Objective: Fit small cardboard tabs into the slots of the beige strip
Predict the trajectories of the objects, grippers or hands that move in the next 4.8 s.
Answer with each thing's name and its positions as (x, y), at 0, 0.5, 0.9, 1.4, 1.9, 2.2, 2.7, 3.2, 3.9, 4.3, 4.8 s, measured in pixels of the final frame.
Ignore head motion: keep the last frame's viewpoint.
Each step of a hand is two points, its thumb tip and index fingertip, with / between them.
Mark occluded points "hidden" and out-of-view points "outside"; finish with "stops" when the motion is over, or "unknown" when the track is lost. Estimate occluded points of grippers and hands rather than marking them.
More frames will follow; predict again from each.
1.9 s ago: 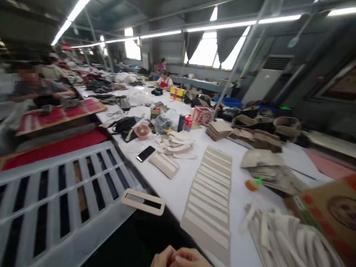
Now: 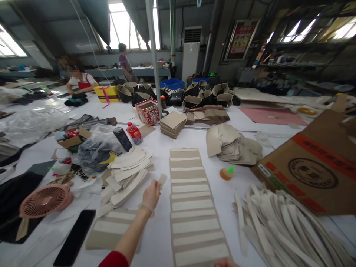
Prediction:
off-white cardboard strip: (156, 190) (192, 217) (191, 197) (188, 175) stops
off-white cardboard strip: (156, 190) (183, 213) (169, 193) (169, 173) (167, 173) (168, 174) (168, 173) (169, 173) stops
left hand: (160, 185)/(160, 188) (190, 224)/(186, 226) (177, 196)/(172, 199) (175, 175)/(172, 176) stops

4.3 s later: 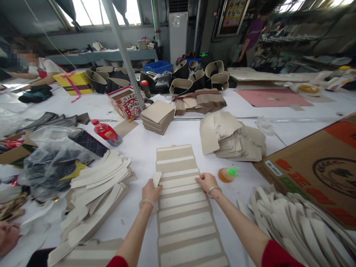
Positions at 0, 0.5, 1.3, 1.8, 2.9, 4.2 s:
off-white cardboard strip: (156, 182) (158, 182) (160, 182) (161, 182) (170, 185) (176, 168)
left hand: (160, 185)/(156, 184) (160, 185)/(157, 185) (164, 183)/(161, 184) (164, 183)/(161, 184) (173, 191)/(170, 188) (160, 168)/(158, 173)
right hand: (196, 178)/(200, 183) (197, 178)/(200, 181) (197, 179)/(198, 177) (198, 181)/(200, 176) (180, 180)/(180, 178) (192, 165)/(194, 166)

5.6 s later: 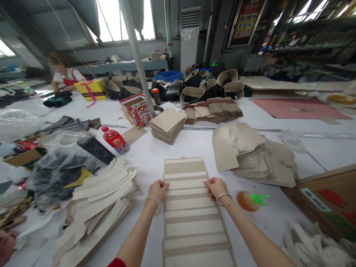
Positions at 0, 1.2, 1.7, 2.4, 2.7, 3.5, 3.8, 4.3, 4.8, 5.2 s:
off-white cardboard strip: (105, 230) (105, 230) (102, 228) (103, 225) (124, 235) (184, 170) stops
left hand: (167, 184)/(165, 188) (154, 199)/(154, 190) (108, 229)/(112, 221) (100, 228)/(108, 224) (116, 242)/(126, 235) (170, 169)/(167, 174) (169, 167)/(166, 173) stops
right hand: (205, 182)/(207, 185) (203, 182)/(203, 183) (181, 210)/(181, 206) (161, 228)/(157, 216) (150, 238)/(151, 213) (204, 168)/(206, 171) stops

